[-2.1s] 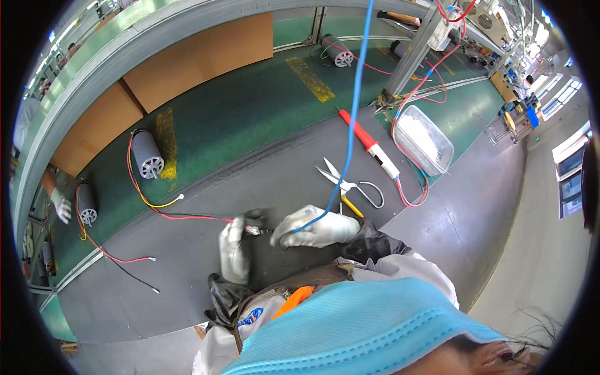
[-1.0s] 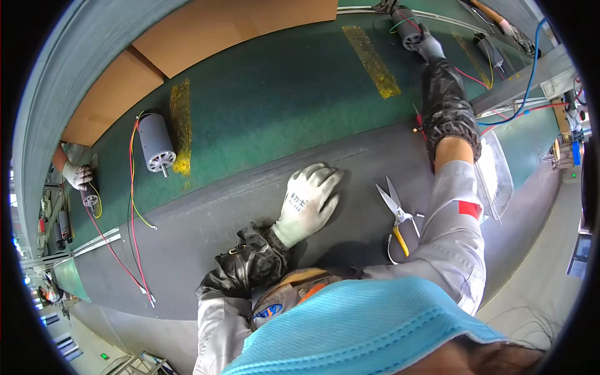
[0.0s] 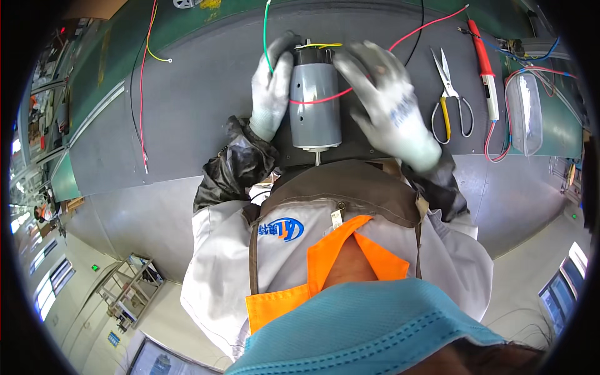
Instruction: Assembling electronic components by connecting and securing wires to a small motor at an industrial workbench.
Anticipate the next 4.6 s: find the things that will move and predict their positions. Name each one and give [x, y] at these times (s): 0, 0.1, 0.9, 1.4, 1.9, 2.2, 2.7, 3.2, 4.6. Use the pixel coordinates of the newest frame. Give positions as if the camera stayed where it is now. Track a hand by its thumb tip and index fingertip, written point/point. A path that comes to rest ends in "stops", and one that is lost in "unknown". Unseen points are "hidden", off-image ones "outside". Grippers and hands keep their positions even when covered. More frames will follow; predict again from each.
grey cylindrical motor: [315, 101] [311, 102] [341, 104] [337, 102] [333, 93] [334, 86] [305, 104] [308, 108] [332, 115]
red and black motor leads: [408, 36] [408, 36] [384, 52] [416, 32] [166, 161] [176, 161] [273, 165] [273, 165] [294, 151]
left hand: [284, 57]/[287, 38] [260, 46]/[263, 29] [283, 70]/[301, 75] [301, 67]/[307, 65] [366, 89]/[329, 76] [340, 78]/[307, 61] [300, 66]/[292, 67] [298, 65]/[293, 77] [334, 64]/[332, 66]
right hand: [361, 94]/[339, 55] [342, 64]/[322, 30] [398, 14]/[394, 5] [480, 45]/[462, 24] [180, 187]/[190, 186] [195, 202]/[213, 190] [523, 92]/[520, 85] [512, 68]/[515, 68] [369, 66]/[361, 49]

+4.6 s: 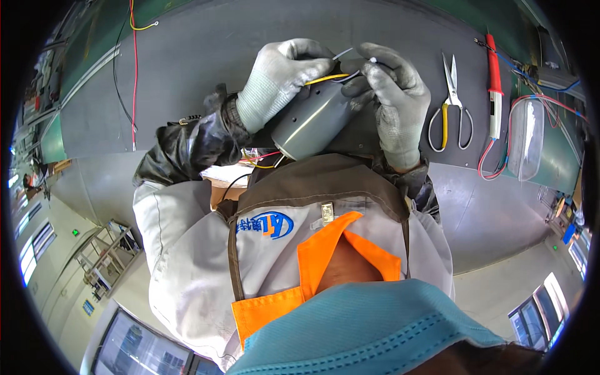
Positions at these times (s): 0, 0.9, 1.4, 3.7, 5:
grey cylindrical motor: [317, 117] [334, 127] [343, 121] [322, 134] [322, 134]
yellow-handled scissors: [452, 101] [452, 101] [452, 101] [442, 123] [461, 116]
blue test cable with clip: [534, 80] [534, 80] [534, 80] hidden [559, 100]
white cable tie: [349, 53] [366, 76] [381, 68] [387, 85] hidden
red and black motor leads: [262, 157] [247, 86] [247, 87] [281, 86] [283, 14]
left hand: [330, 60]/[327, 61] [355, 86]/[366, 66] [351, 89]/[362, 77] [225, 147]/[263, 128] [236, 87]/[253, 76]
right hand: [370, 70]/[364, 48] [383, 80]/[387, 65] [407, 58]/[403, 57] [432, 128]/[451, 103] [532, 88]/[530, 77]

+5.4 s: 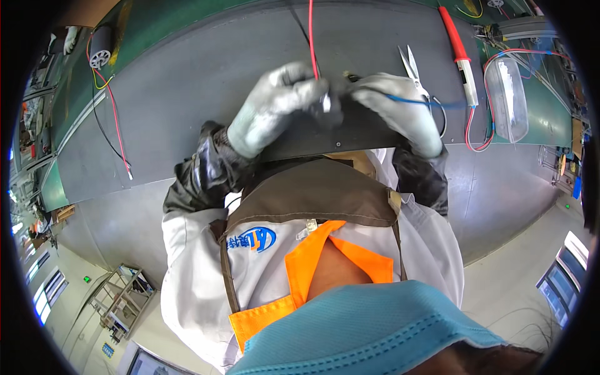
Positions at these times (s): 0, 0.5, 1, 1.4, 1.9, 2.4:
red and white test probe: [460, 56] [460, 56] [460, 56] [460, 56] outside outside
blue test cable with clip: [412, 100] [433, 147] [423, 150] [439, 85] [441, 96] [445, 103]
red and black motor leads: [311, 37] [308, 18] [311, 19] [272, 15] [265, 21] [236, 15]
left hand: [325, 87]/[331, 93] [337, 40]/[348, 45] [344, 47]/[355, 49] [326, 46]/[347, 45] [337, 57]/[352, 54] [335, 73]/[348, 69]
right hand: [363, 99]/[353, 92] [374, 89]/[381, 54] [373, 85]/[380, 53] [416, 73]/[426, 43] [414, 7]/outside outside

